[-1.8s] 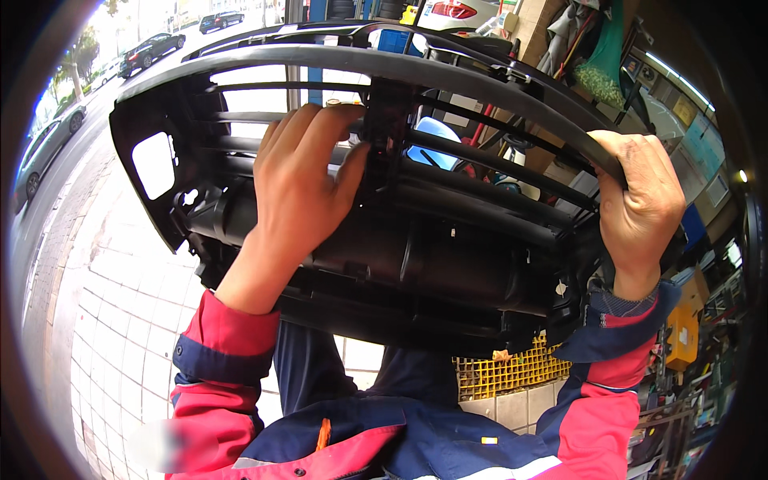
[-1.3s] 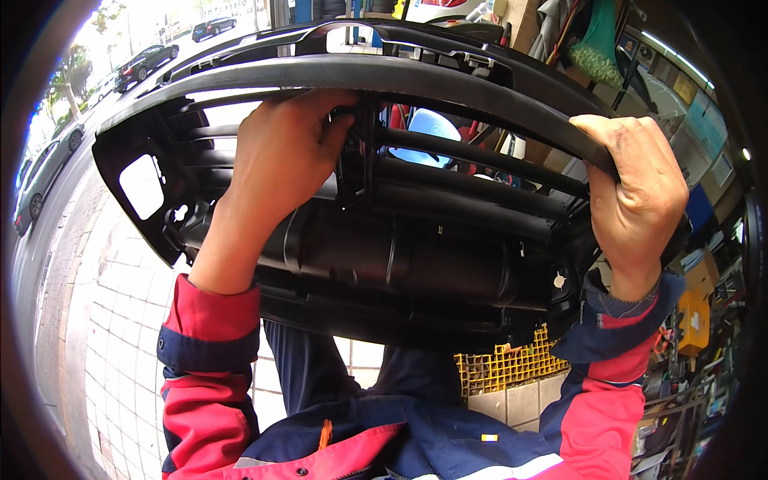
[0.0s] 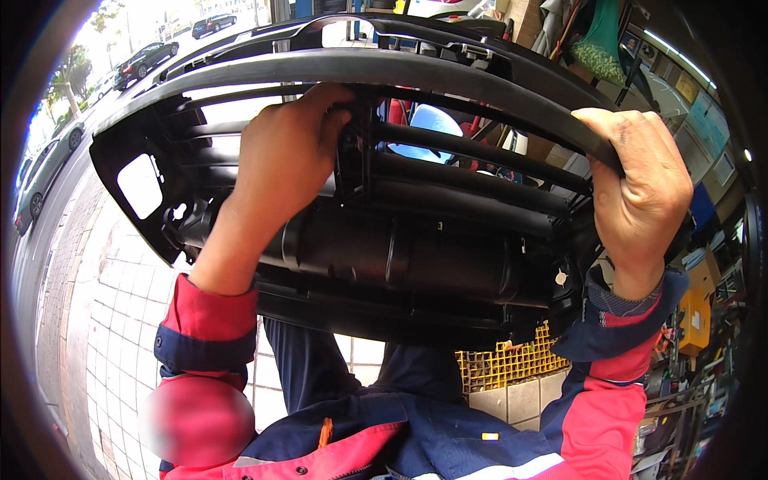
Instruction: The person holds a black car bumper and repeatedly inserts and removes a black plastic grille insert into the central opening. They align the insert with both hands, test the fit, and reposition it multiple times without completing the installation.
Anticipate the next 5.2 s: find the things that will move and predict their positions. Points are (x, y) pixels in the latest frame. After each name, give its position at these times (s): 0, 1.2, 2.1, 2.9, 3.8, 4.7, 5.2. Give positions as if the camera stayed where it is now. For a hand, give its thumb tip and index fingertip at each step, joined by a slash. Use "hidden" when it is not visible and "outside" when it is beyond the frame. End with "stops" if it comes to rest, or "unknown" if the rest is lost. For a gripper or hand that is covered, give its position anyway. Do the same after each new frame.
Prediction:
black car bumper grille shutter assembly: (366, 208) (346, 217) (346, 221) (357, 200) (357, 206) (375, 212) (407, 215)
left hand: (339, 118)/(341, 90) (352, 203)/(328, 190) (339, 225)/(349, 186) (365, 203)/(356, 201) (362, 205)/(357, 200) (343, 219)/(343, 195) (335, 215)/(336, 193)
right hand: (600, 142)/(584, 112) (589, 126)/(581, 106) (592, 116)/(582, 97) (620, 123)/(618, 114) (606, 121)/(607, 115) (639, 276)/(680, 274) (550, 303)/(555, 281)

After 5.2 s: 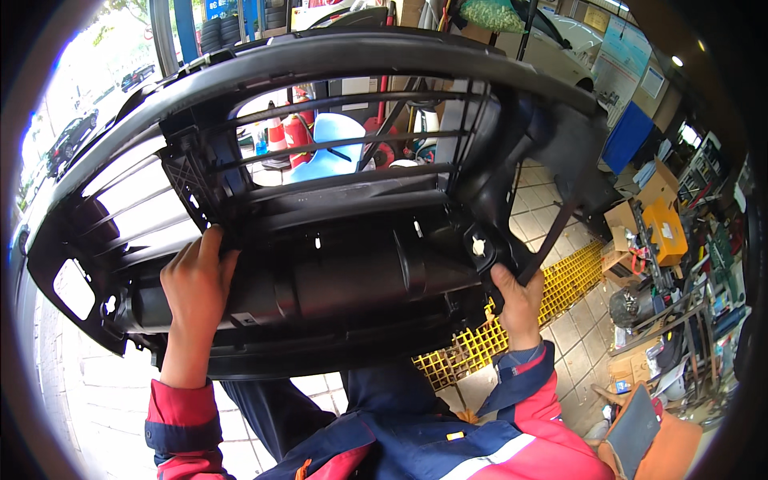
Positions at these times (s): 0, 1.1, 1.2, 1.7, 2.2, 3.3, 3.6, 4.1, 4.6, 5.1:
black car bumper grille shutter assembly: (288, 228) (256, 253) (260, 256) (273, 276) (259, 277) (267, 274) (268, 276) (271, 274) (286, 275) (282, 276)
left hand: (229, 252)/(217, 231) (242, 254)/(227, 236) (251, 259)/(234, 245) (245, 260)/(237, 247) (234, 275)/(233, 254) (232, 283)/(229, 262) (232, 287)/(230, 268) (234, 285)/(230, 267) (224, 290)/(221, 269) (227, 299)/(223, 278)
right hand: (491, 265)/(493, 238) (519, 209)/(509, 188) (509, 214)/(498, 196) (407, 203)/(406, 128) (285, 334)/(269, 261) (279, 339)/(267, 269) (281, 342)/(267, 272) (277, 333)/(267, 271) (255, 308)/(261, 274) (263, 318)/(269, 283)

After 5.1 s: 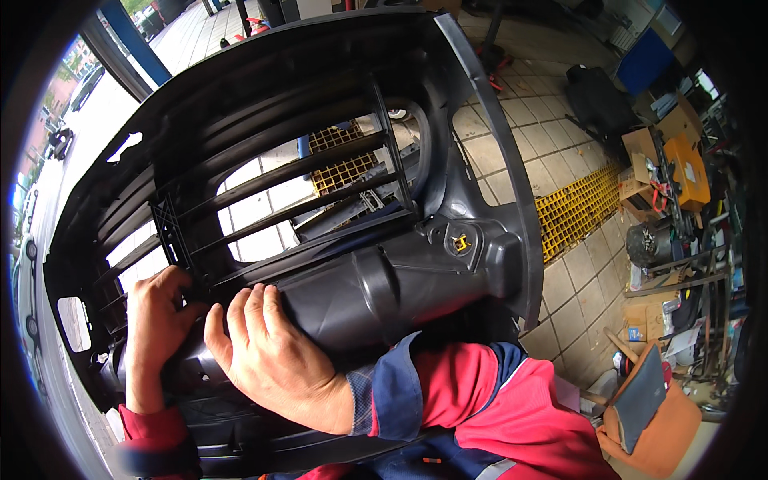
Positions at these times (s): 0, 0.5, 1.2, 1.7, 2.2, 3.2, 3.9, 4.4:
black car bumper grille shutter assembly: (246, 270) (242, 273) (248, 278) (243, 279) (223, 301) (224, 302) (224, 303) (191, 299)
left hand: (197, 310)/(184, 290) (198, 307)/(185, 287) (202, 310)/(187, 289) (203, 308)/(190, 290) (213, 305)/(200, 282) (209, 295)/(200, 275) (213, 300)/(204, 278) (245, 300)/(220, 296)
right hand: (232, 342)/(226, 298) (233, 342)/(225, 298) (237, 342)/(228, 298) (239, 339)/(228, 296) (264, 359)/(229, 299) (272, 360)/(225, 295) (274, 361)/(228, 295) (219, 292)/(216, 239)

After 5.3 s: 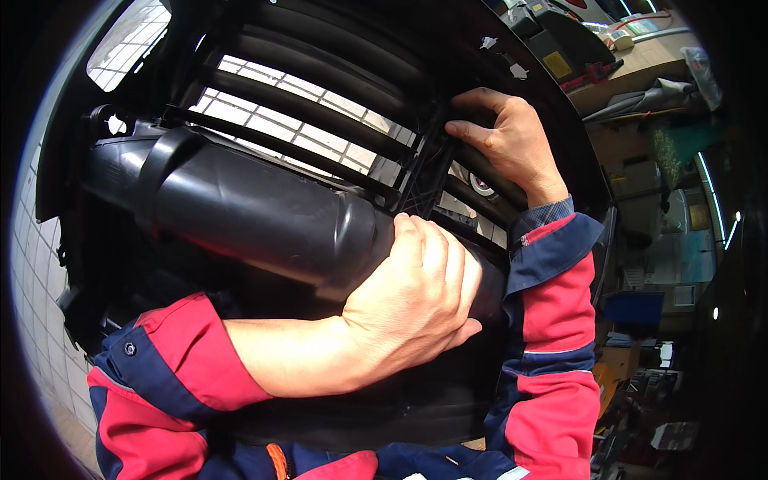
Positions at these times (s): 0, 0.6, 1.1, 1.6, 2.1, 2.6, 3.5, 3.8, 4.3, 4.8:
black car bumper grille shutter assembly: (372, 216) (374, 213) (377, 212) (377, 210) (375, 207) (345, 200) (362, 199) (369, 206) stops

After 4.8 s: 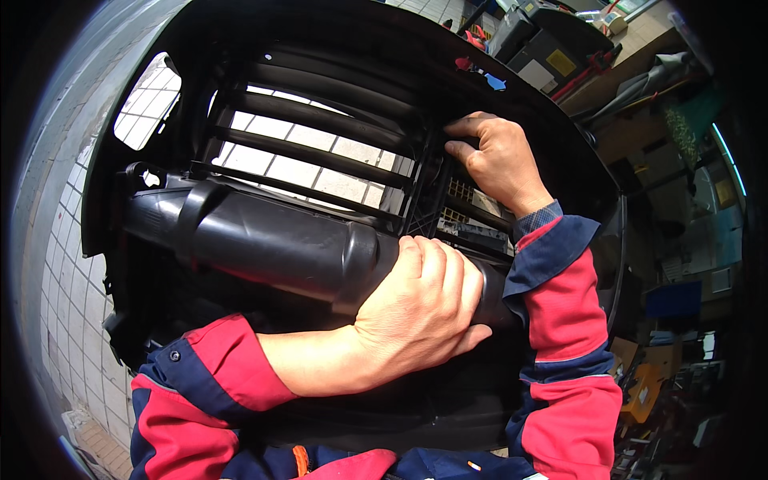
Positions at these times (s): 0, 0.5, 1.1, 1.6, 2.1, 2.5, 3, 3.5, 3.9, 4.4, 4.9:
black car bumper grille shutter assembly: (382, 234) (381, 235) (382, 235) (381, 235) (380, 233) (381, 233) (387, 234) (427, 247) (422, 245) (419, 241) (401, 240)
left hand: (470, 325)/(448, 258) (468, 324)/(447, 257) (468, 324)/(448, 257) (467, 324)/(448, 256) (467, 324)/(448, 254) (468, 323)/(448, 255) (468, 326)/(448, 256) (458, 336)/(444, 251) (446, 333)/(435, 247) (445, 330)/(437, 246) (446, 330)/(442, 256)
right hand: (450, 146)/(449, 129) (444, 148)/(449, 130) (454, 140)/(450, 126) (445, 147)/(450, 128) (445, 140)/(454, 119) (449, 138)/(450, 125) (449, 142)/(448, 123) (453, 144)/(439, 125) (451, 125)/(441, 117) (420, 132)/(433, 122) (427, 135)/(438, 116)

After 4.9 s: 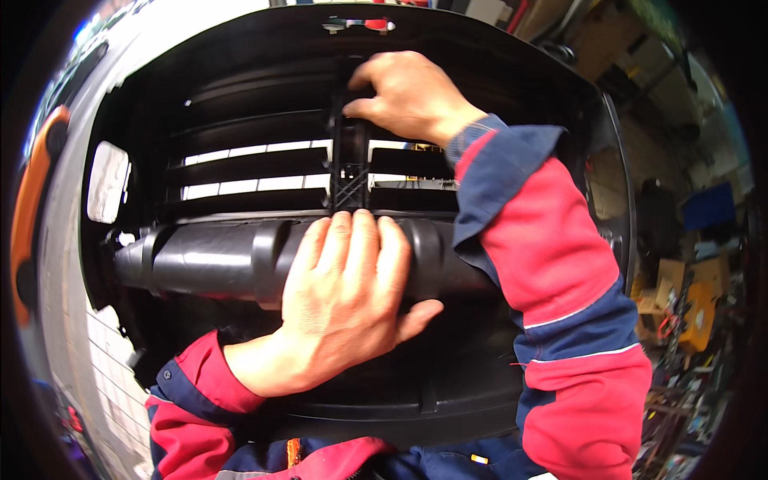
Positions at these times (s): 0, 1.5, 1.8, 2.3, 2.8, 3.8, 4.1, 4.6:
black car bumper grille shutter assembly: (348, 222) (340, 220) (342, 221) (339, 220) (337, 219) (334, 217) (333, 218) (327, 218)
left hand: (424, 304)/(385, 225) (470, 296)/(410, 218) (466, 299)/(411, 219) (465, 293)/(408, 217) (462, 293)/(406, 219) (457, 291)/(403, 217) (455, 288)/(400, 217) (450, 289)/(397, 216)
right hand: (350, 110)/(359, 86) (382, 96)/(387, 76) (383, 101)/(384, 77) (380, 97)/(384, 74) (378, 108)/(382, 83) (374, 92)/(383, 73) (373, 87)/(383, 73) (365, 86)/(374, 70)

